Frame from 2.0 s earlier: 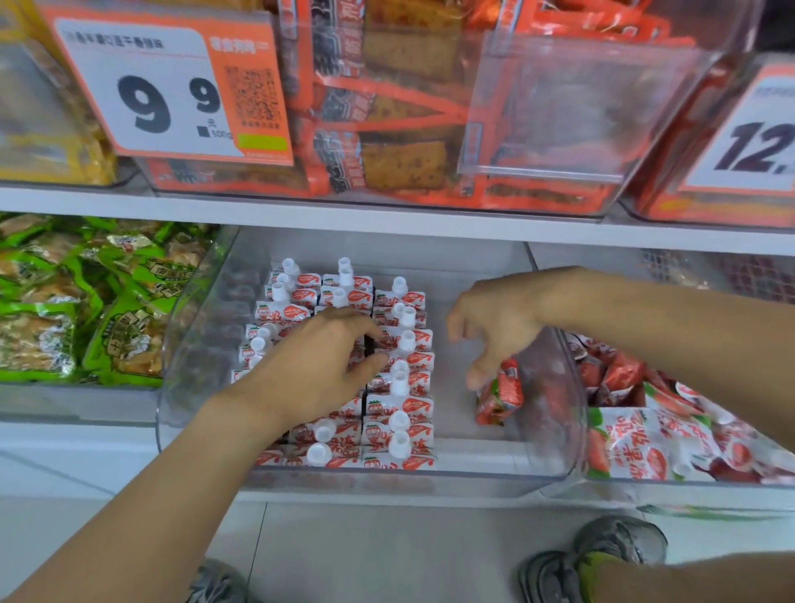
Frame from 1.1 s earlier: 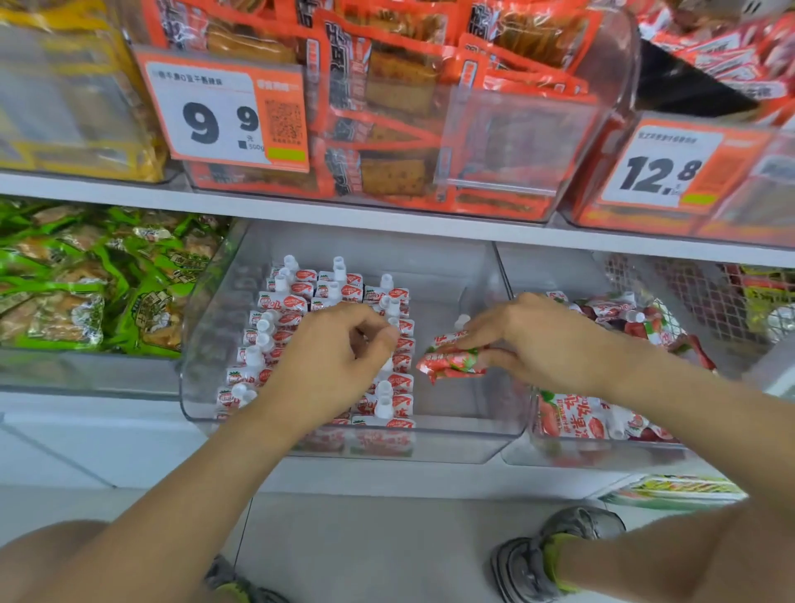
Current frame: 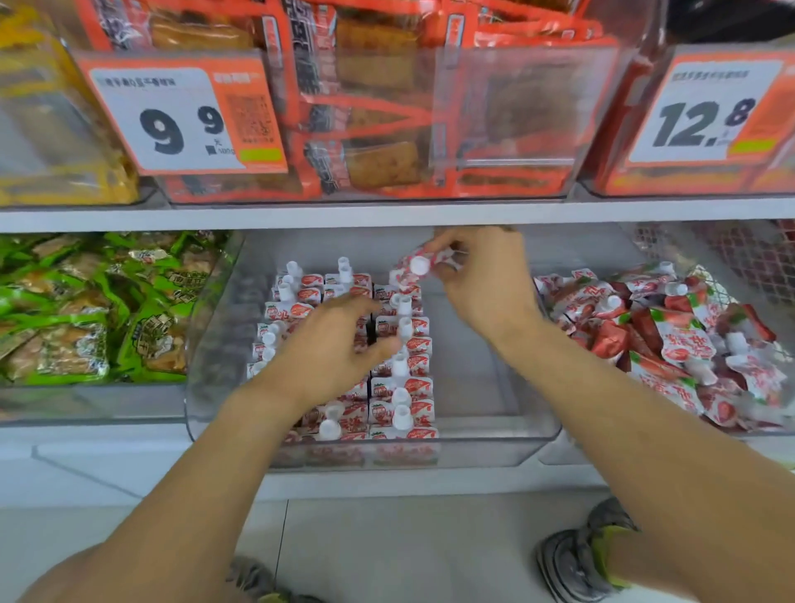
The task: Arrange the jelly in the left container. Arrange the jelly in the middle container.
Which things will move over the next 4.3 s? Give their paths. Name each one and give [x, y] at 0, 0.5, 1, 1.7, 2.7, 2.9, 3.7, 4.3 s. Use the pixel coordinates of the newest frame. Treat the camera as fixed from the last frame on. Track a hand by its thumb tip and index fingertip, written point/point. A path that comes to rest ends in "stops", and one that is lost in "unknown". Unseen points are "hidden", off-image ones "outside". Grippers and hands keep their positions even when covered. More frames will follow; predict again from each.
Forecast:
red and white jelly pouch: [416, 267] [417, 244] [449, 271] [401, 270] [393, 278] stops
red and white jelly pouch: hidden hidden hidden hidden hidden hidden [664, 396] [643, 330]
left hand: [401, 338]/[383, 299] [395, 341]/[384, 322] [401, 277]/[406, 253] [386, 292]/[380, 278] [362, 348]/[356, 309] [373, 357]/[358, 314] [636, 420]/[646, 372] [654, 318]/[637, 299]
right hand: [435, 267]/[426, 256] [430, 245]/[433, 243] [476, 281]/[478, 254] [414, 271]/[411, 272] [411, 330]/[420, 320] [411, 349]/[391, 339] [685, 428]/[639, 359] [722, 301]/[723, 286]

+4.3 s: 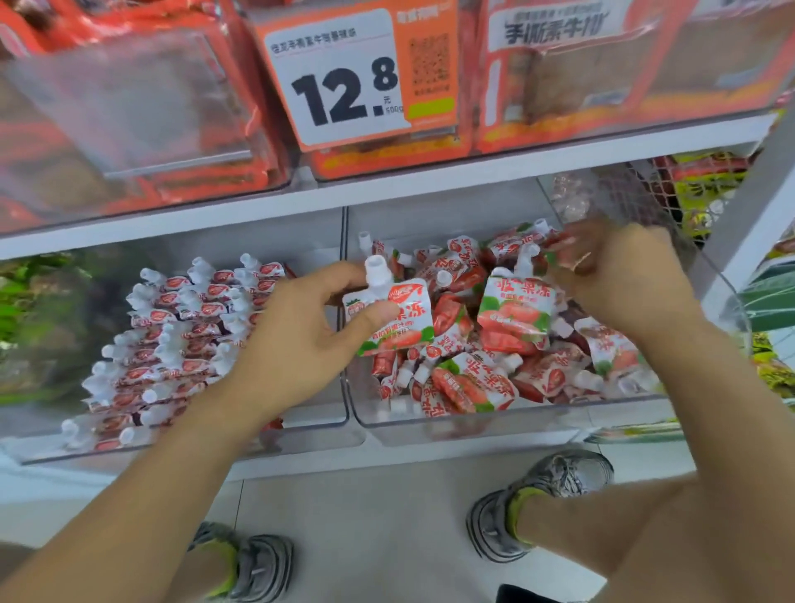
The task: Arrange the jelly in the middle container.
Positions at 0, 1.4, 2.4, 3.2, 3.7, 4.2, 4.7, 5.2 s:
red and white jelly pouch: [393, 317] [334, 336] [352, 333] [365, 307] [420, 348] [400, 385] stops
red and white jelly pouch: hidden hidden [431, 392] [401, 412] [410, 411] stops
red and white jelly pouch: [519, 305] hidden [503, 234] stops
left hand: [396, 305]/[395, 283] [335, 313]/[336, 318] [364, 308]/[354, 310] [370, 286]/[361, 285] [407, 359]/[404, 341] [398, 440]/[346, 333] [396, 432]/[346, 337] [391, 429]/[344, 336]
right hand: [552, 264]/[557, 247] [442, 347]/[412, 324] [428, 413]/[397, 375] [408, 402]/[404, 403] [416, 376]/[399, 322] [413, 382]/[417, 371] [451, 420]/[393, 376] [411, 339]/[382, 307]

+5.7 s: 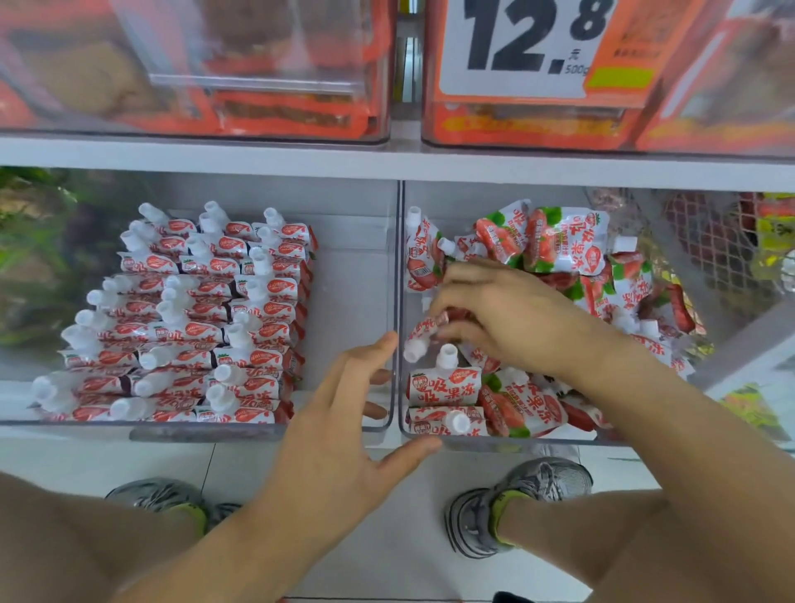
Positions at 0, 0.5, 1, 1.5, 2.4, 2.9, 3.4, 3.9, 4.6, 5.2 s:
red and white jelly pouch: [429, 333] [438, 364] [439, 372] hidden hidden [441, 371] stops
red and white jelly pouch: [522, 404] [522, 404] [522, 404] [522, 404] [560, 381] [518, 323] [399, 357] [381, 348] [553, 253] [444, 346]
left hand: [447, 453]/[407, 338] [452, 451]/[408, 337] [453, 456]/[410, 334] [507, 433]/[464, 363] [560, 428]/[574, 307] [531, 333]/[499, 303] [406, 351]/[375, 316] [386, 332]/[351, 301] [513, 319]/[468, 205] [428, 394]/[411, 295]
right hand: [438, 332]/[433, 316] [455, 375]/[430, 363] [466, 370]/[418, 369] [547, 433]/[499, 349] [555, 357]/[542, 358] [528, 328]/[522, 297] [472, 351]/[426, 291] [526, 347]/[516, 286] [504, 280]/[520, 243] [443, 337]/[419, 334]

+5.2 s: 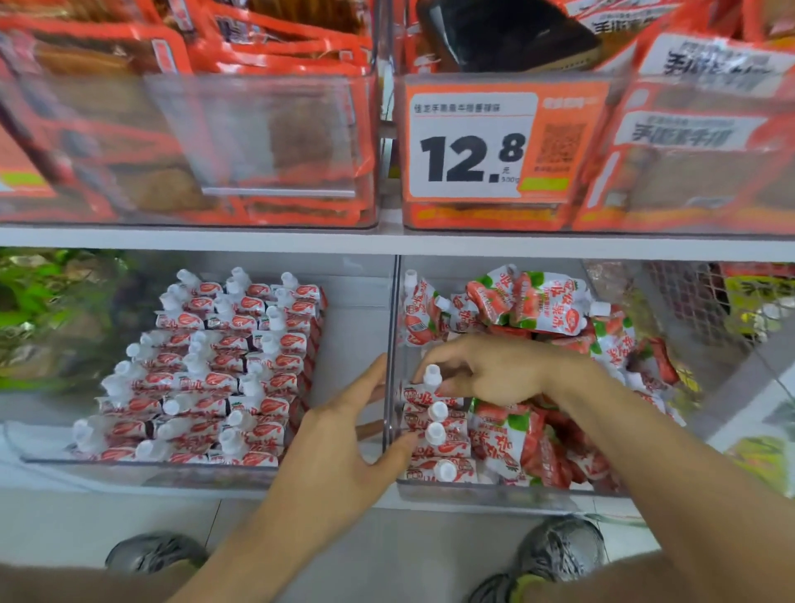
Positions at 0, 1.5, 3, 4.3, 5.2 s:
red and white jelly pouch: hidden hidden [330, 350] [304, 348] [299, 351]
red and white jelly pouch: hidden hidden [424, 333] [445, 321] [432, 342]
left hand: [418, 439]/[401, 347] [416, 439]/[398, 349] [346, 359]/[340, 335] [324, 357]/[312, 338] [318, 359]/[307, 342]
right hand: [437, 387]/[415, 384] [448, 366]/[433, 350] [465, 320]/[461, 291] [449, 338]/[442, 302] [493, 321]/[440, 327]

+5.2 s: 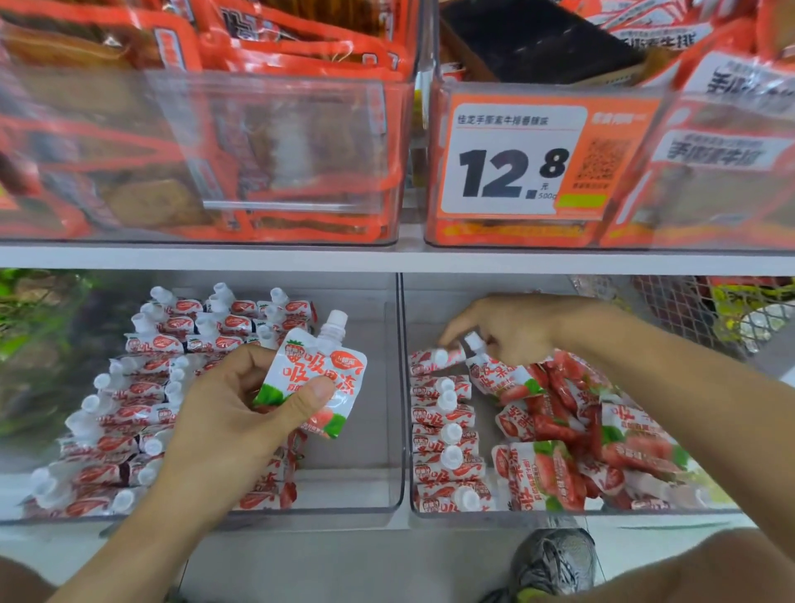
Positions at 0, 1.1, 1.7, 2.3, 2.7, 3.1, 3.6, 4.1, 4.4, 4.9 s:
red and white jelly pouch: [313, 382] [337, 359] [463, 311] [449, 344] [432, 342] stops
red and white jelly pouch: hidden hidden hidden hidden hidden [493, 346] [506, 314] [437, 323] [431, 325] [431, 325]
left hand: [329, 387]/[313, 367] [348, 369]/[332, 344] [447, 415]/[405, 335] [438, 424]/[410, 345] [441, 417]/[414, 349] [437, 425]/[412, 349] stops
right hand: [497, 336]/[442, 343] [457, 363]/[425, 335] [479, 316]/[468, 285] [472, 358]/[440, 337] [458, 369]/[420, 345] [466, 329]/[466, 323] [494, 325]/[504, 303] [434, 325]/[424, 323] [464, 314]/[437, 299] [500, 396]/[475, 337]

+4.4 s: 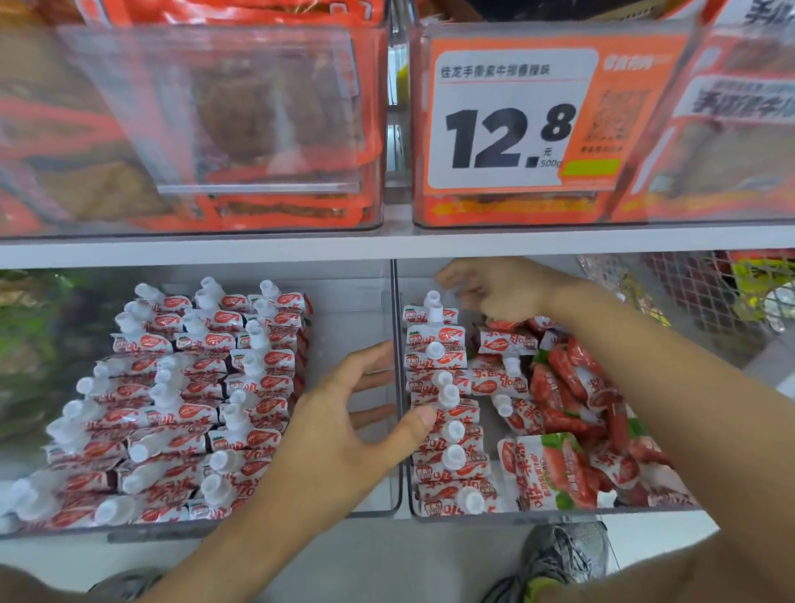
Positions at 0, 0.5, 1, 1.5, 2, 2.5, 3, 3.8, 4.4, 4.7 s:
red and white jelly pouch: [507, 342] [504, 343] [506, 325] [448, 298] [427, 300] stops
red and white jelly pouch: [547, 470] [547, 470] [547, 470] [547, 470] [547, 470] [547, 470] [547, 470] [572, 451] [541, 469] [542, 480]
left hand: [435, 420]/[409, 344] [433, 423]/[409, 345] [436, 418]/[406, 344] [433, 419]/[413, 347] [434, 413]/[411, 344] [433, 419]/[409, 340] [436, 416]/[410, 346] [590, 471]/[559, 409] [582, 465]/[569, 449] [572, 484]/[564, 460]
right hand: [465, 301]/[436, 286] [505, 387]/[477, 325] [518, 283]/[508, 285] [459, 307]/[451, 278] [447, 299]/[435, 301] [448, 336]/[448, 309] [458, 448]/[449, 376] [585, 466]/[592, 425] [566, 508]/[577, 455] [608, 446]/[591, 413]

